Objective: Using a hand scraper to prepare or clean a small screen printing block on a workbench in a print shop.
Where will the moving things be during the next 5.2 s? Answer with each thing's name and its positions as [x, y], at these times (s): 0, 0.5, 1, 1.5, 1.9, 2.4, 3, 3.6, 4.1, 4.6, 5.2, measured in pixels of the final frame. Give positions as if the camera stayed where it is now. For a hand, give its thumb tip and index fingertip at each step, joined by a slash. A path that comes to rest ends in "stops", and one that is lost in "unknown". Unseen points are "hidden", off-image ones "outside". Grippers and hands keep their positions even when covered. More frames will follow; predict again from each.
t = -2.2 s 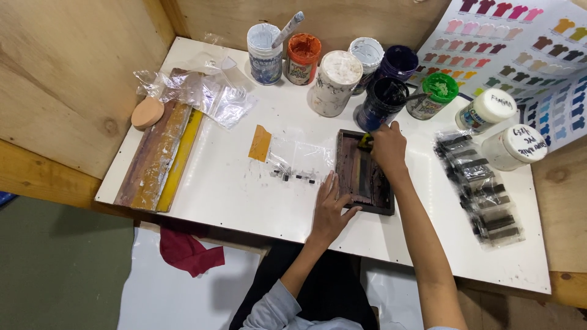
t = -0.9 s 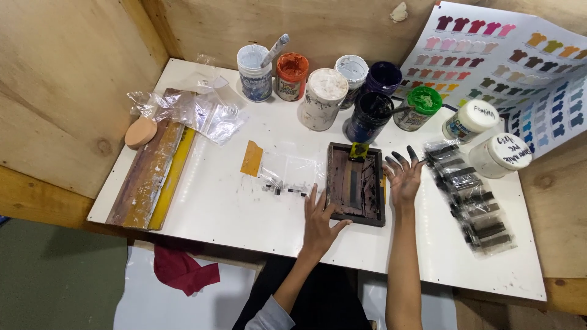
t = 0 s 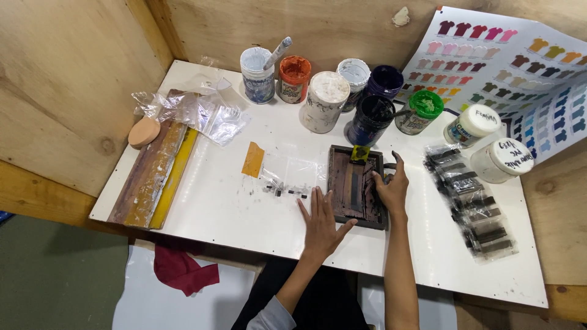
left hand: [359, 219]/[331, 193] [358, 220]/[329, 191] [358, 220]/[330, 191] [360, 222]/[329, 191] [360, 223]/[329, 191] [361, 223]/[328, 191] [359, 223]/[324, 190] [363, 227]/[322, 189] stops
right hand: [375, 173]/[395, 153] [412, 162]/[402, 151] [448, 181]/[414, 157] [395, 166]/[398, 161] [382, 169]/[392, 163] [381, 172]/[385, 171] [380, 179]/[385, 172] stops

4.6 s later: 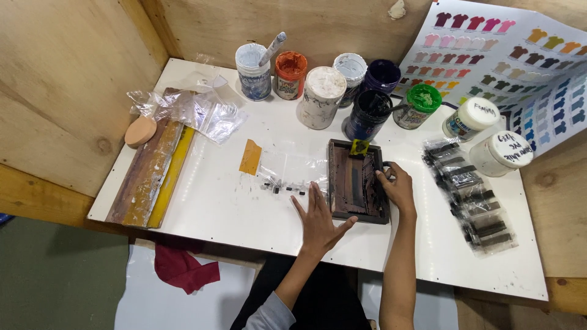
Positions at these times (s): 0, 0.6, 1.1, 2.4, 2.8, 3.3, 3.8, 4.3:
small dark wooden screen printing frame: [358, 182] [359, 181] [360, 181] [395, 188] [329, 178] stops
small yellow hand scraper: [360, 148] [360, 148] [360, 148] [408, 150] [334, 145] stops
left hand: [359, 218]/[318, 183] [360, 218]/[317, 183] [360, 218]/[317, 183] [328, 213]/[313, 183] [309, 199]/[296, 181] [314, 195]/[298, 180] [303, 198]/[300, 179] [303, 200]/[304, 179]
right hand: [379, 172]/[383, 165] [380, 172]/[382, 167] [380, 172]/[383, 166] [425, 184]/[430, 177] [352, 167]/[356, 159] [353, 168]/[360, 161] [353, 169]/[359, 163] [351, 169]/[358, 168]

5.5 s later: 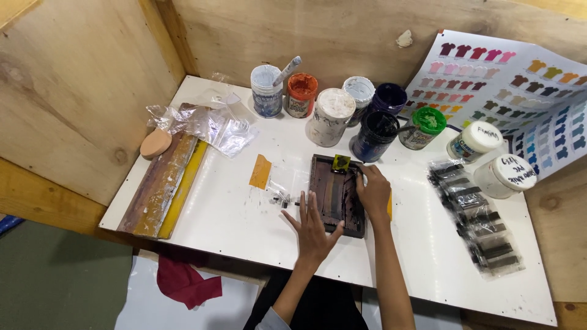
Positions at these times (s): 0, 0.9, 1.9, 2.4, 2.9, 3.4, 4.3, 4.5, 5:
long black ink spatula: [405, 129] [405, 123] [376, 170] [374, 171] [375, 172] [392, 170] [408, 127] [403, 130] [406, 131]
left hand: [342, 222]/[316, 194] [351, 230]/[315, 194] stops
right hand: [360, 174]/[358, 166] [406, 125]/[409, 123] [398, 166]/[400, 166] [395, 167]/[394, 167] [396, 168]/[397, 168] [416, 167]/[418, 170] [416, 124]/[425, 125] [401, 133]/[408, 130] [358, 163]/[349, 154]

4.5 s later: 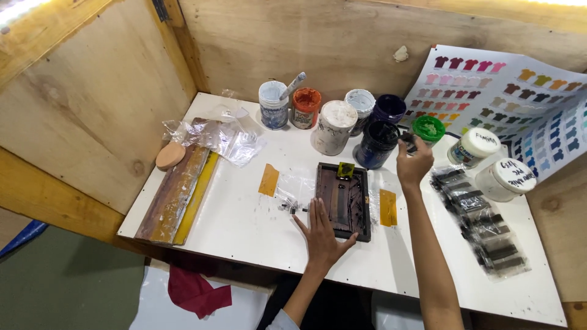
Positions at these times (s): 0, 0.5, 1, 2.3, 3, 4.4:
small yellow hand scraper: [346, 171] [346, 171] [345, 172] [345, 172] [344, 179] [341, 204]
right hand: [401, 140]/[407, 137] [361, 169]/[352, 161] [355, 168]/[346, 156] [350, 176]/[348, 170] [349, 183]/[347, 178] [348, 208]/[342, 205]

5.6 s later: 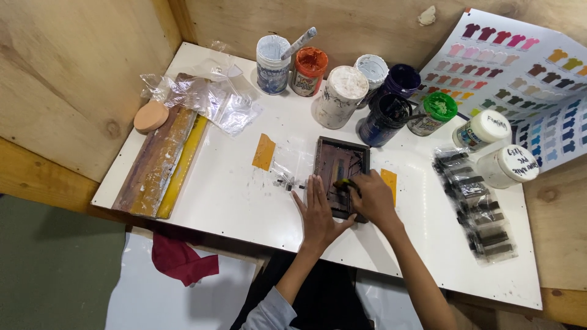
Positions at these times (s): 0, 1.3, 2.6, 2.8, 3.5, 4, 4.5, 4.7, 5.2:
small yellow hand scraper: [342, 185] [341, 194] [339, 198] [338, 198] [338, 183] [341, 174] [341, 165] [342, 161] [344, 151]
right hand: [352, 190]/[352, 186] [348, 197]/[345, 191] [344, 202]/[344, 197] [346, 201]/[343, 196] [347, 185]/[344, 180] [346, 174]/[345, 170] [348, 165]/[347, 161] [347, 161]/[349, 158] [348, 150]/[351, 148]

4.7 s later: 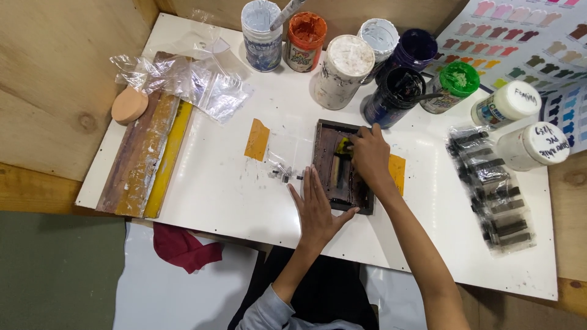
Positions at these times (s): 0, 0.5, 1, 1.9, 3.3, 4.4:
small dark wooden screen printing frame: [344, 167] [344, 167] [344, 167] [344, 167] [343, 169] [274, 156]
small yellow hand scraper: [345, 147] [346, 135] [348, 130] stops
left hand: [356, 209]/[315, 169] [357, 209]/[315, 169] [357, 209]/[314, 169] [356, 211]/[316, 170] [352, 215]/[328, 203] [284, 206]/[258, 197]
right hand: [350, 146]/[352, 143] [351, 134]/[355, 131] [352, 129]/[355, 127] [366, 129]/[370, 114] [396, 160]/[404, 145] [402, 161]/[408, 147]

